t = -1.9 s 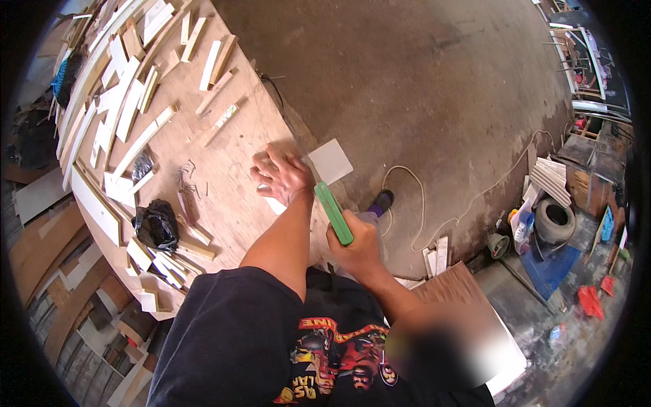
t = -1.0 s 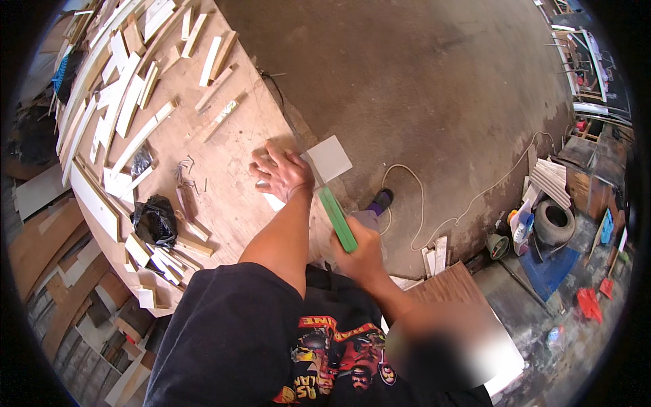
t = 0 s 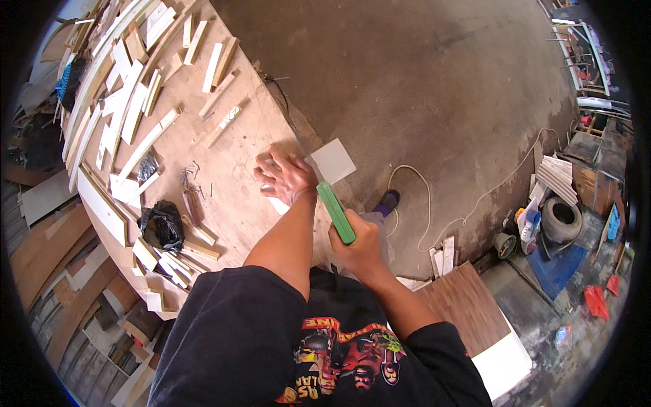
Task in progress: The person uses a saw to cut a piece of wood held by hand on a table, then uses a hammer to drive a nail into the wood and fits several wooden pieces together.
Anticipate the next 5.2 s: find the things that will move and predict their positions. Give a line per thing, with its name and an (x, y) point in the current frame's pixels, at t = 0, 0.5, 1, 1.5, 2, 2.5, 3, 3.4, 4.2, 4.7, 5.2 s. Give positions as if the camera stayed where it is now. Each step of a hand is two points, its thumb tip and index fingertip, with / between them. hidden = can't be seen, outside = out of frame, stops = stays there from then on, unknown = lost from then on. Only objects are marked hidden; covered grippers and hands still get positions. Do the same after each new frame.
hand saw with green handle: (323, 190) (333, 206) (326, 192) (334, 209) (322, 190) (333, 212) (323, 194) (325, 200) (329, 206) (329, 197) (329, 197)
right hand: (334, 232)/(344, 230) (344, 244)/(351, 246) (339, 231)/(346, 231) (342, 250)/(351, 250) (333, 232)/(343, 229) (338, 254)/(350, 250) (332, 239)/(342, 236) (331, 247)/(341, 242) (335, 254)/(347, 252) (335, 238)/(347, 235) (339, 237)/(349, 236)

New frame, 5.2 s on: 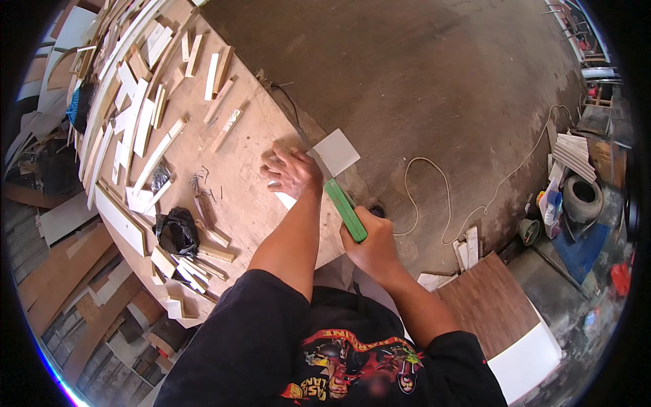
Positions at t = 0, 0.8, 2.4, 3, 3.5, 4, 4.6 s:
hand saw with green handle: (330, 185) (339, 201) (341, 197) (333, 187) (330, 183) (337, 198) (332, 188)
right hand: (344, 225)/(354, 224) (349, 244)/(360, 242) (347, 240)/(359, 236) (348, 231)/(357, 231) stops

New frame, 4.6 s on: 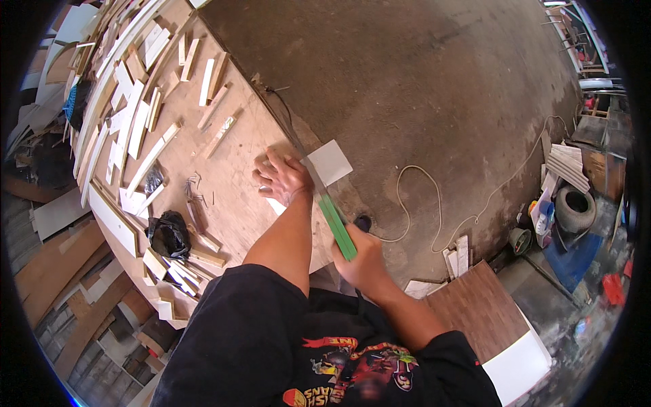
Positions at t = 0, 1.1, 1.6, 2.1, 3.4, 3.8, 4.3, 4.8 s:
hand saw with green handle: (324, 199) (332, 209) (323, 190) (335, 212) (331, 209) stops

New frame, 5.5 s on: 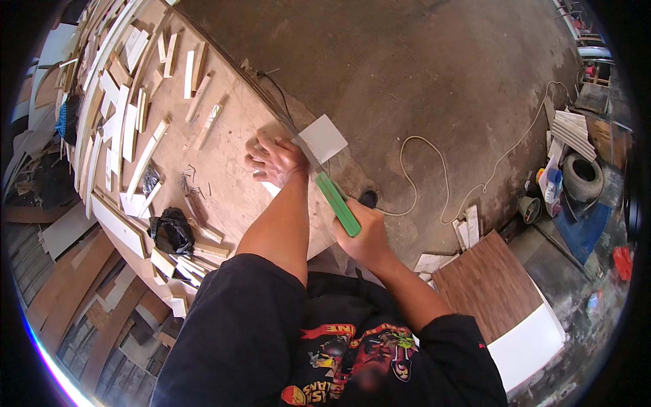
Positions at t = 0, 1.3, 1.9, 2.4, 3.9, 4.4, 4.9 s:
hand saw with green handle: (320, 177) (320, 177) (331, 197) (320, 176) (330, 199) (326, 182) (325, 189)

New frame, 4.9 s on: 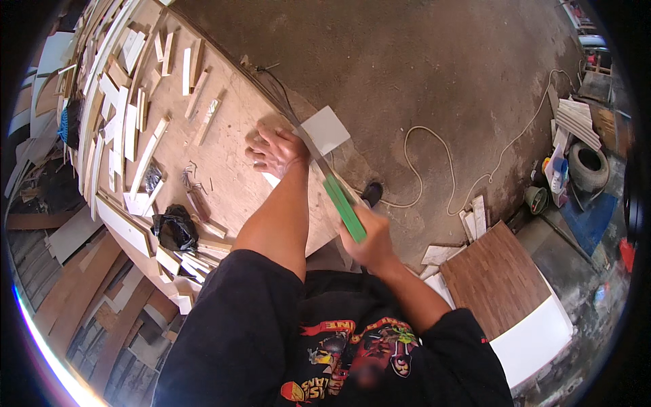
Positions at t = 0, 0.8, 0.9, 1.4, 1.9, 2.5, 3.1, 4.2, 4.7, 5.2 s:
hand saw with green handle: (329, 179) (356, 201) (341, 182) (338, 183) (338, 178) (342, 188) (332, 177) (335, 179) (314, 151) (330, 177)
right hand: (345, 221)/(353, 219) (368, 244)/(378, 240) (360, 229)/(370, 226) (358, 229)/(366, 225) (353, 221)/(362, 218) (353, 229)/(362, 226) (351, 221)/(361, 217) (347, 217)/(357, 212) (336, 196)/(341, 189) (341, 216)/(351, 211)

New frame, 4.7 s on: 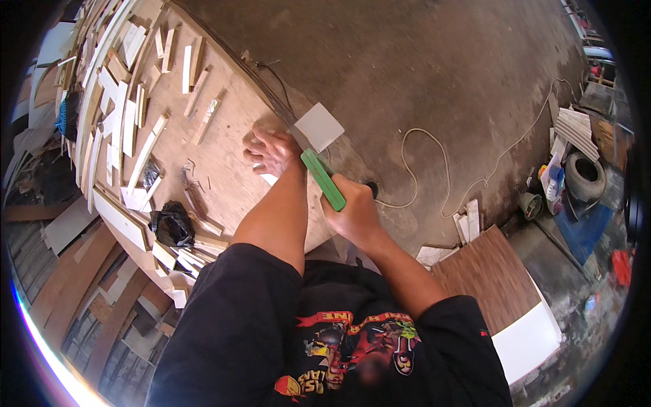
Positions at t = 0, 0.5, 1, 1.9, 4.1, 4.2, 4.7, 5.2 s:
hand saw with green handle: (308, 157) (323, 183) (308, 153) (328, 187) (314, 161) (313, 156) (321, 153) (314, 147)
white rectangular wooden board: (302, 143) (299, 146) (304, 144) (301, 145) (308, 149) (309, 150) (316, 157) (312, 149)
left hand: (272, 133)/(254, 126) (272, 135)/(252, 128) (273, 134)/(254, 127) (271, 133)/(252, 127) (281, 134)/(263, 128) (282, 135)/(263, 128) (296, 136)/(276, 123) (292, 130)/(272, 117)
right hand: (328, 202)/(334, 195) (333, 221)/(343, 217) (327, 199)/(339, 199) (338, 222)/(345, 219) (331, 210)/(338, 205) (332, 207)/(337, 202) (334, 199)/(340, 198) (329, 185)/(336, 186)

